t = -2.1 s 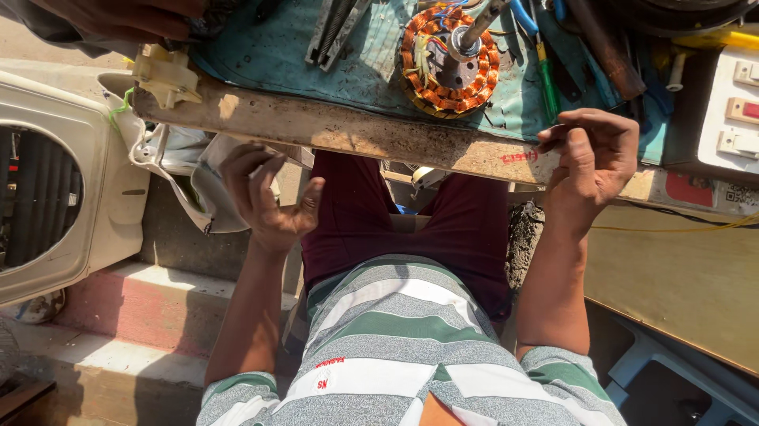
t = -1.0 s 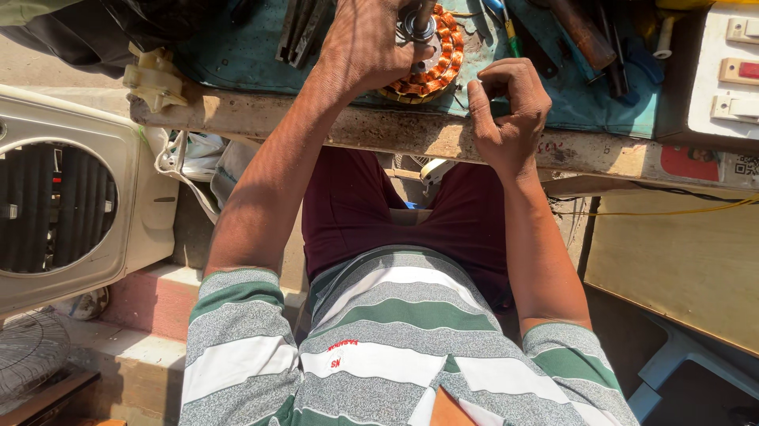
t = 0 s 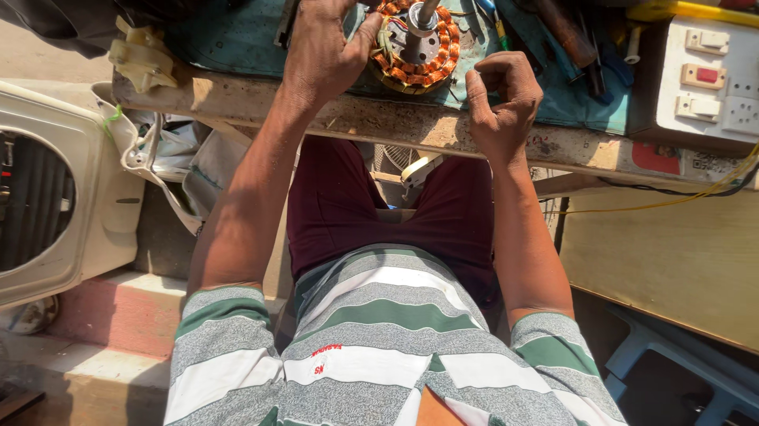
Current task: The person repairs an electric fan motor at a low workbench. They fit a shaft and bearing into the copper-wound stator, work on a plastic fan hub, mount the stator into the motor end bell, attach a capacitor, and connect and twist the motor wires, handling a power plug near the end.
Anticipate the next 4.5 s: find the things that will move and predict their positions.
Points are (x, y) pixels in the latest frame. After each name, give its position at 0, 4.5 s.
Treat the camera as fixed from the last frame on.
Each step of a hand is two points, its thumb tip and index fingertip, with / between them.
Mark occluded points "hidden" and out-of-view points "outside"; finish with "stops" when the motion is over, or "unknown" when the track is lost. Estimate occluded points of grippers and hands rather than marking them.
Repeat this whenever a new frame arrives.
left hand: (378, 15)/outside (405, 53)/(398, 28)
right hand: (474, 72)/(482, 71) (433, 11)/(436, 3)

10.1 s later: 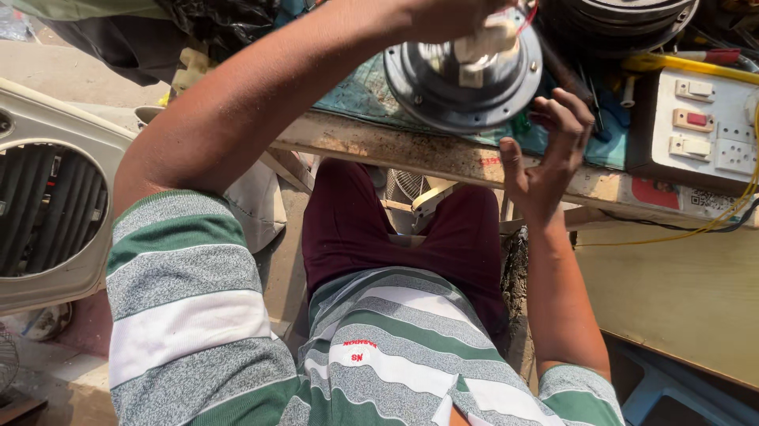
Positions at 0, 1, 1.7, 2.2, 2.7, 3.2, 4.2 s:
cream capacitor with red leads: hidden (442, 43) (446, 44) (444, 50) (396, 51) (387, 160) (422, 199)
right hand: (512, 136)/(550, 105) (481, 153)/(493, 136) (450, 53)/(458, 43) (450, 55)/(456, 42) (453, 54)/(463, 43) (459, 142)/(453, 134) (442, 141)/(429, 157)

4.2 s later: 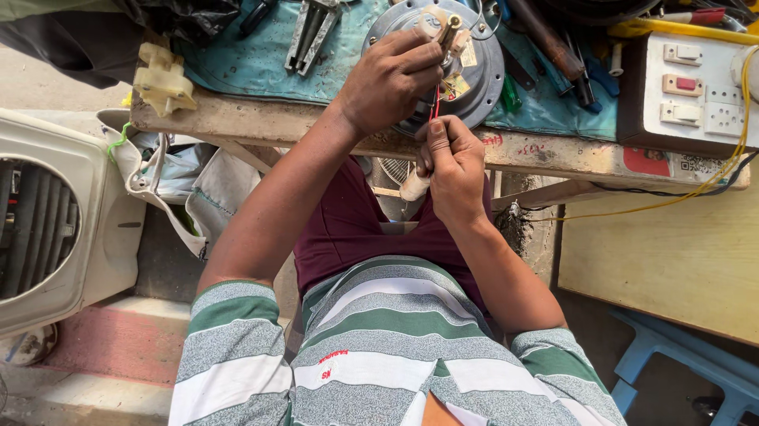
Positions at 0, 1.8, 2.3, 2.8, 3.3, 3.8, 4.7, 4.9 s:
cream capacitor with red leads: (415, 186) outside outside outside hidden hidden hidden hidden
silver capacitor with blue leads: hidden hidden hidden hidden (407, 154) (438, 180) (414, 195) (413, 202)
right hand: (433, 124)/(421, 142) (572, 171)/(572, 165) (576, 200)/(575, 195) (548, 163)/(556, 154) (451, 162)/(454, 156) (489, 162)/(494, 161) (452, 197)/(455, 188) (456, 194)/(459, 187)

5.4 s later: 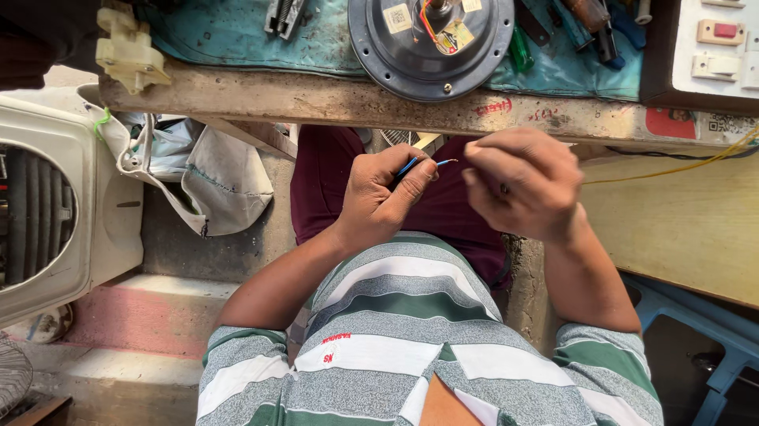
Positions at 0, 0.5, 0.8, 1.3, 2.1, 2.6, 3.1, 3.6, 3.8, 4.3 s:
silver capacitor with blue leads: (406, 173) (409, 187) (415, 181) (417, 182) (421, 185) (412, 187) (425, 207) (414, 271) (419, 291) (419, 307)
left hand: (429, 168)/(431, 178) (436, 178)/(435, 183) (435, 181)/(435, 181) (426, 182)/(410, 190) (432, 185)/(421, 187) (427, 189)/(419, 193) (438, 212)/(435, 222) (435, 276)/(434, 280) (440, 296)/(434, 300) (427, 275)/(435, 280)
right hand: (476, 161)/(481, 147) (511, 113)/(516, 112) (452, 178)/(448, 162) (434, 177)/(433, 156) (449, 175)/(447, 155) (465, 157)/(463, 148) (453, 197)/(447, 191) (445, 258)/(445, 258) (450, 274)/(450, 275) (475, 282)/(482, 268)

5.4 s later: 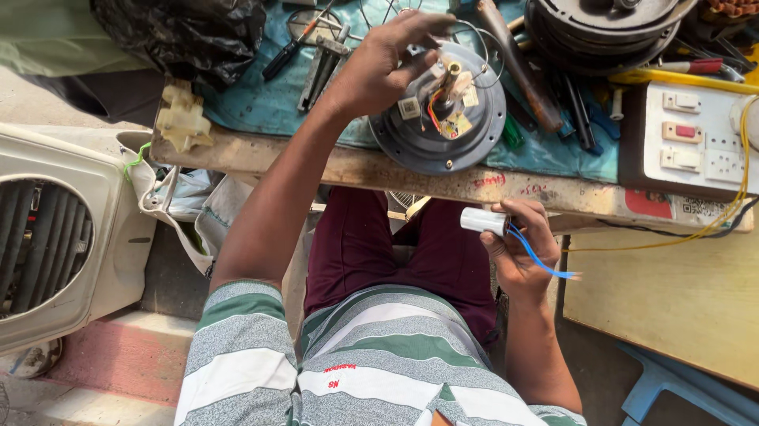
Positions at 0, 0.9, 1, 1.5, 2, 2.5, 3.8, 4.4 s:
silver capacitor with blue leads: (484, 221) (438, 113) (435, 110) (434, 103) (431, 102) (425, 90) stops
left hand: (439, 57)/(451, 28) (418, 102)/(424, 88) (418, 103)/(423, 88) (422, 104)/(415, 85) (417, 100)/(413, 79) (435, 179)/(459, 153) (457, 151)/(458, 136) (445, 170)/(459, 149)
right hand: (485, 234)/(505, 206) (436, 135)/(447, 115) (437, 131)/(445, 110) (432, 126)/(454, 99) (468, 172)/(475, 162) (479, 167)/(484, 153) (481, 140)/(483, 135) (479, 155)/(471, 148)

